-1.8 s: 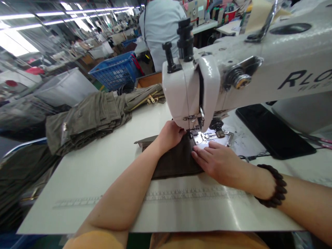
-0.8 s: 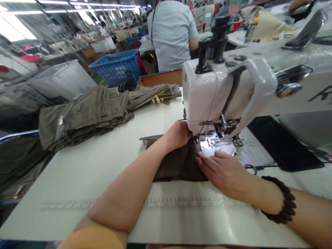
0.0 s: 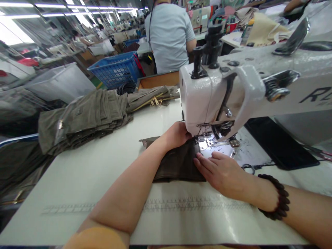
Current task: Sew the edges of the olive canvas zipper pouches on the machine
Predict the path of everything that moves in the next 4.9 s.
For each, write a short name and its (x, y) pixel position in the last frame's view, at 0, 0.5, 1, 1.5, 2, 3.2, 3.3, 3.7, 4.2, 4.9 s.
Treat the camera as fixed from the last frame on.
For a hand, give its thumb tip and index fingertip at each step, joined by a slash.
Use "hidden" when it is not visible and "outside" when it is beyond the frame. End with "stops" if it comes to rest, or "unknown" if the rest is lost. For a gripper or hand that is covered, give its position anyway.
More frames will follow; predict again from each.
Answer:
olive canvas zipper pouch: (174, 159) (175, 157) (173, 150) (170, 149) (171, 150) (169, 150) (169, 149) (168, 143) (169, 141) (169, 141)
left hand: (191, 134)/(196, 133) (189, 131)/(195, 131) (191, 148)/(191, 140) (190, 153)/(197, 152) (197, 166)/(202, 164) (200, 167)/(202, 169) (201, 166)/(202, 169) (198, 158)/(201, 161) stops
right hand: (206, 168)/(195, 162) (206, 161)/(195, 155) (212, 161)/(201, 153) (206, 150)/(211, 147) (210, 173)/(208, 171) (209, 170)/(210, 171) (209, 171)/(210, 171) (205, 162)/(206, 163) (211, 158)/(211, 158) (208, 162)/(204, 160)

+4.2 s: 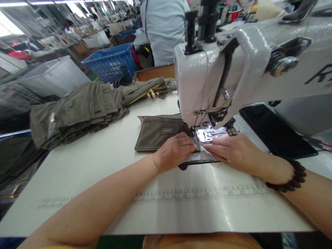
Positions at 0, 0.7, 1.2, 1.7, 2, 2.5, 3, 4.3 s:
olive canvas zipper pouch: (165, 133) (165, 133) (165, 126) (164, 124) (164, 124) (157, 137) (182, 181) (186, 186)
left hand: (197, 150)/(198, 150) (195, 151)/(197, 151) (193, 144)/(194, 143) (193, 135)/(193, 136) (193, 134)/(192, 136) (188, 139)/(190, 142) (192, 154)/(197, 147) (199, 153)/(201, 152)
right hand: (208, 149)/(208, 151) (205, 154)/(201, 153) (206, 150)/(202, 150) (207, 151)/(202, 151) (207, 151)/(204, 152) (205, 151)/(205, 151) (205, 154)/(206, 154) (212, 174)/(210, 180)

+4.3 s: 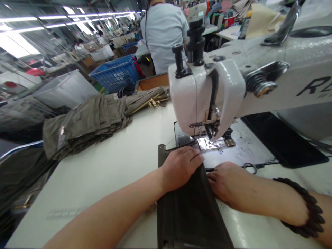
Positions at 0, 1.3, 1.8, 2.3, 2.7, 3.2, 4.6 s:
olive canvas zipper pouch: (189, 197) (185, 186) (182, 180) (187, 191) (188, 192) (188, 190) (183, 181)
left hand: (201, 161)/(202, 160) (163, 152)/(167, 144) (163, 152)/(164, 142) (180, 182)/(188, 176) (179, 183)/(188, 177) (181, 182)/(187, 181) (199, 231)/(206, 199)

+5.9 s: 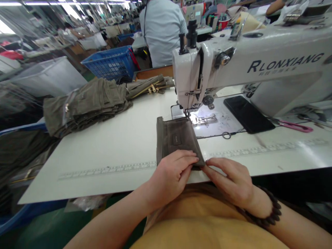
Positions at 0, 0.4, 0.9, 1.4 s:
left hand: (191, 164)/(200, 161) (192, 167)/(200, 162) (193, 171)/(199, 162) (193, 174)/(199, 165)

